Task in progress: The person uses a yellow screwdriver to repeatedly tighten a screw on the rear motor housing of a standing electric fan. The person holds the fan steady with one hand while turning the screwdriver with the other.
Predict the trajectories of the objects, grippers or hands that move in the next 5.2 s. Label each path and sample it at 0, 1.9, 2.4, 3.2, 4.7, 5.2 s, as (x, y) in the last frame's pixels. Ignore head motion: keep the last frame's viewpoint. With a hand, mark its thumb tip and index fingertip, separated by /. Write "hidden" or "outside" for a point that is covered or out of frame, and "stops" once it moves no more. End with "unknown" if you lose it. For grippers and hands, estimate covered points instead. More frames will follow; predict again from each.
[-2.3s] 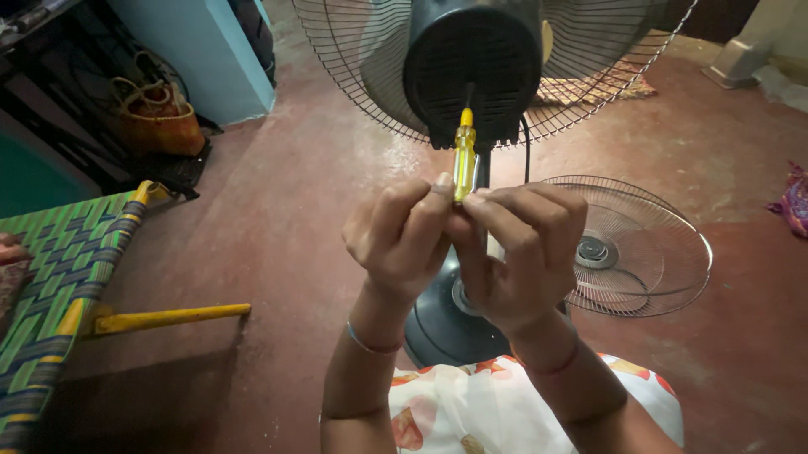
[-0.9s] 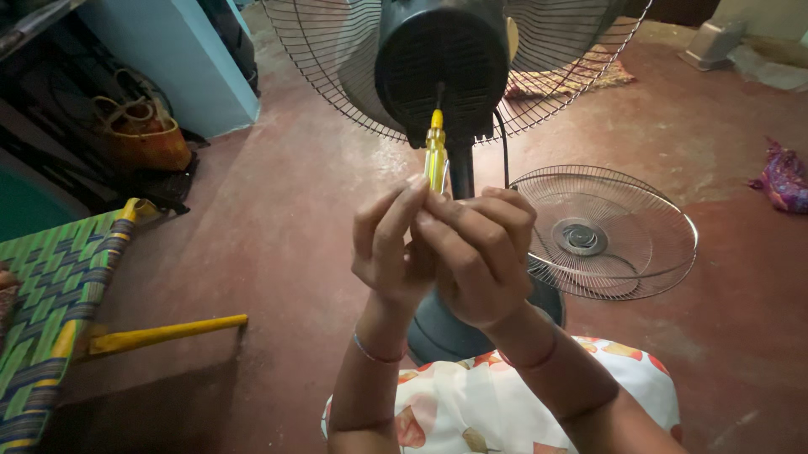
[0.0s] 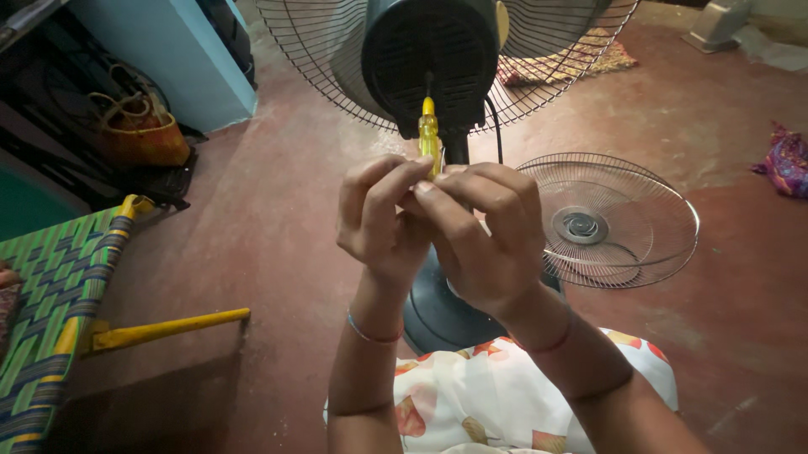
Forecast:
yellow screwdriver: (429, 136) hidden (438, 174) (410, 160) (393, 140) (397, 129)
right hand: (424, 198)/(426, 186) (482, 240)/(451, 223) (471, 233)/(436, 215) (482, 193)/(433, 189) (457, 173)/(384, 173) (462, 154)/(387, 175)

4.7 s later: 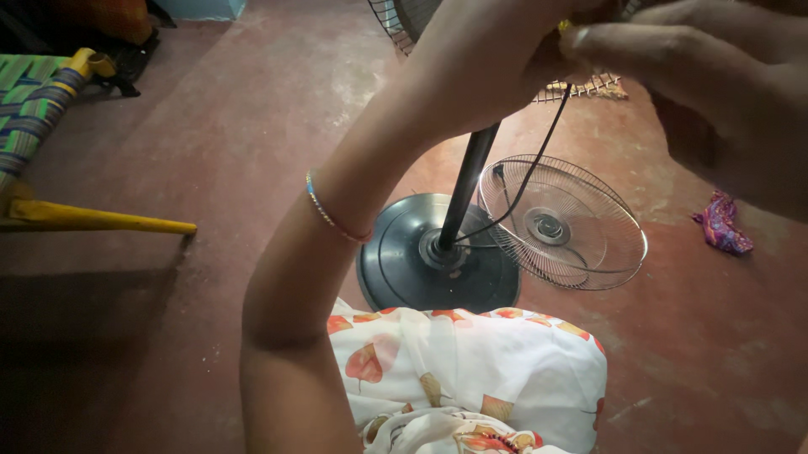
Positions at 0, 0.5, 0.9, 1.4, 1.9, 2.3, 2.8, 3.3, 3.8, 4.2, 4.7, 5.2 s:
yellow screwdriver: (564, 26) (570, 17) (573, 17) (571, 23) (571, 17) (569, 18) (574, 9) (585, 22) (568, 29) (565, 25) (561, 21) (548, 45)
left hand: (589, 63)/(597, 20) (568, 49)/(582, 9) unknown
right hand: (636, 69)/(586, 40) (637, 56)/(570, 50) (596, 60)/(583, 30) (650, 69)/(586, 55) (614, 58)/(576, 39) (628, 44)/(586, 37) (659, 38)/(603, 35) (601, 71)/(594, 36) (602, 97)/(576, 83) (638, 261)/(650, 243) (554, 252)/(562, 241) (539, 241)/(548, 228)

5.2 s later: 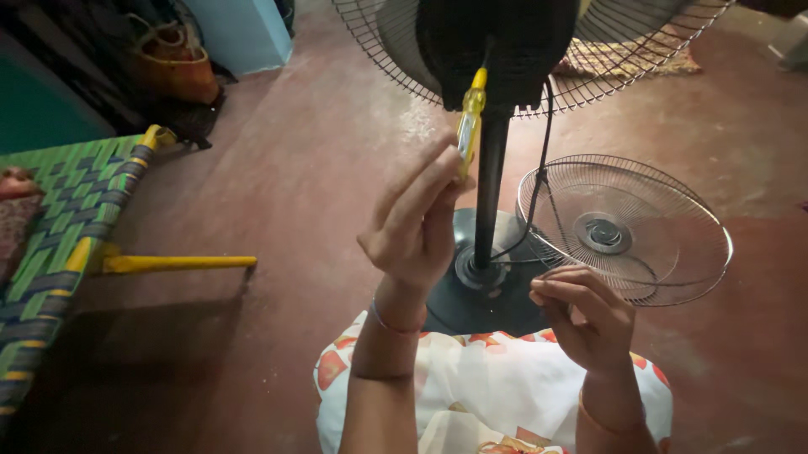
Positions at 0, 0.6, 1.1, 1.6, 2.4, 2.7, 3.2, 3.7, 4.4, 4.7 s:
yellow screwdriver: (472, 116) (478, 131) (483, 130) (486, 117) (555, 103) (542, 98) (559, 109) (568, 101) (594, 87) (588, 114)
left hand: (453, 172)/(443, 151) (494, 193)/(449, 187) (494, 208)/(456, 185) (497, 229)/(470, 174) (458, 275)/(451, 246) (448, 260)/(443, 235) (444, 253)/(441, 235) (443, 253)/(439, 235) (447, 255)/(446, 239) (451, 257)/(451, 241)
right hand: (538, 292)/(541, 281) (484, 293)/(508, 236) (495, 218)/(509, 204) (475, 177)/(497, 165) (597, 182)/(569, 163) (583, 198)/(545, 167) (559, 183)/(555, 157) (566, 196)/(579, 180) (573, 178)/(610, 175) (582, 202)/(628, 208)

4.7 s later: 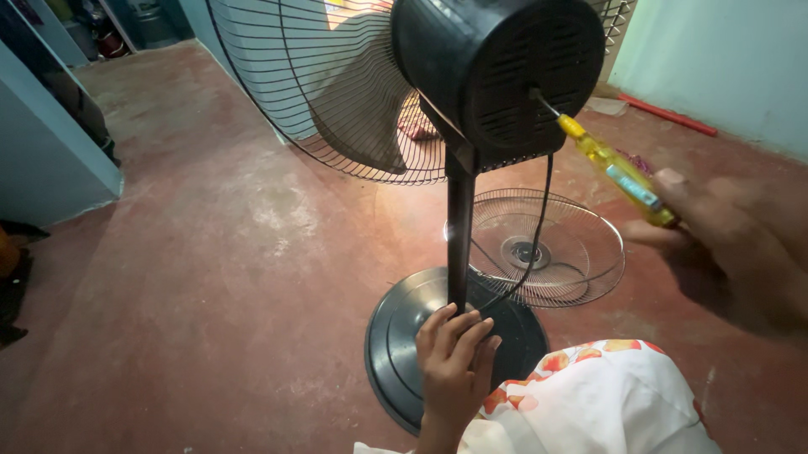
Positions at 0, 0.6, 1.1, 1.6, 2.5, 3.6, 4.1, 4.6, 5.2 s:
yellow screwdriver: (609, 164) (617, 148) (587, 182) (601, 175) (608, 160) hidden hidden (623, 169) (630, 168)
left hand: (493, 340)/(486, 323) (534, 346)/(526, 328) (579, 287)/(582, 258) (628, 218)/(627, 202) (659, 209)/(643, 188) (646, 173)/(645, 136) (617, 170)/(656, 145) (645, 201)/(668, 143) (616, 190)/(652, 139)
right hand: (643, 238)/(703, 229) (666, 199)/(665, 189) (589, 237)/(667, 237) (606, 248)/(642, 224) (631, 250)/(671, 216) (699, 177)/(675, 152) (745, 178)/(723, 166) (608, 186)/(682, 159) (655, 201)/(707, 164)

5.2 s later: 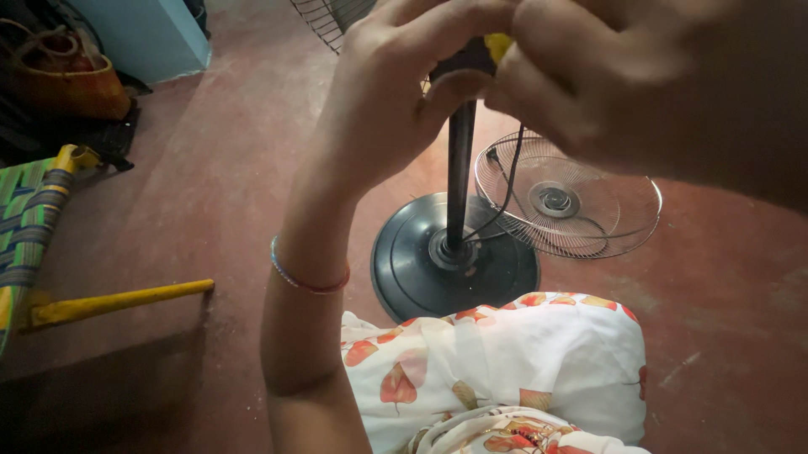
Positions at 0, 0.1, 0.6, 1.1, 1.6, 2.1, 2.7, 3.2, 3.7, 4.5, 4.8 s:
yellow screwdriver: (499, 47) (497, 43) (503, 51) (508, 58) (512, 43) (516, 45) (520, 47) (519, 51) (516, 51) (512, 50) (499, 52)
left hand: (492, 71)/(508, 15) (507, 75)/(516, 5) (506, 57)/(532, 31) (531, 77)/(522, 22) (510, 55)/(517, 24) (496, 64)/(521, 44) (514, 61)/(527, 33) (512, 61)/(540, 20) (514, 64)/(552, 29) (505, 52)/(541, 12) (501, 67)/(518, 11)
right hand: (524, 88)/(569, 53) (486, 84)/(542, 44) (560, 80)/(543, 46) (504, 105)/(593, 53) (551, 88)/(590, 49) (545, 110)/(532, 85) (515, 110)/(558, 46) (534, 92)/(599, 57) (553, 80)/(540, 65) (573, 69)/(557, 42) (507, 71)/(578, 49)

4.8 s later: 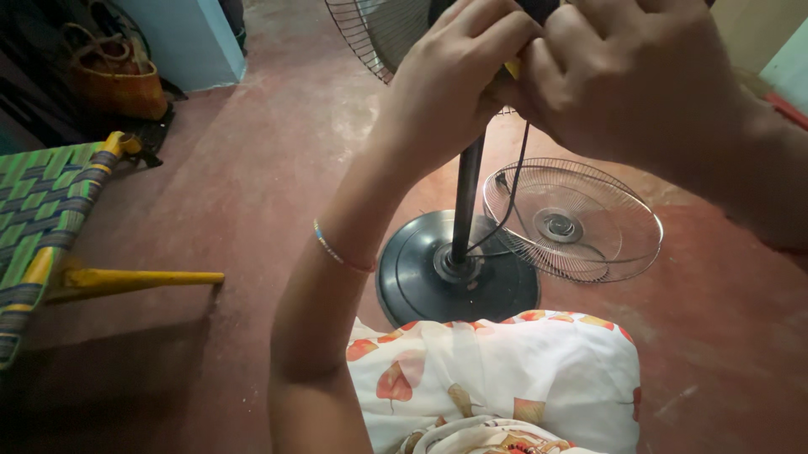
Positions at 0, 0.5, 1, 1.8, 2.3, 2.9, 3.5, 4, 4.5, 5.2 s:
yellow screwdriver: (514, 68) (519, 61) (525, 54) (516, 53) (511, 52) (514, 50) (513, 46) (494, 65) (466, 73) (467, 74)
left hand: (515, 81)/(531, 36) (521, 64)/(563, 7) (530, 70)/(529, 39) (515, 68)/(530, 35) (522, 80)/(521, 32) (522, 72)/(553, 2) (514, 52)/(536, 17) (525, 58)/(522, 18) (460, 97)/(454, 84) (448, 109)/(446, 111)
right hand: (519, 84)/(579, 69) (554, 65)/(555, 51) (533, 76)/(579, 47) (536, 83)/(547, 58) (536, 66)/(568, 53) (525, 76)/(564, 48) (553, 78)/(533, 51) (514, 68)/(551, 49) (535, 238)/(542, 224) (533, 259)/(531, 253)

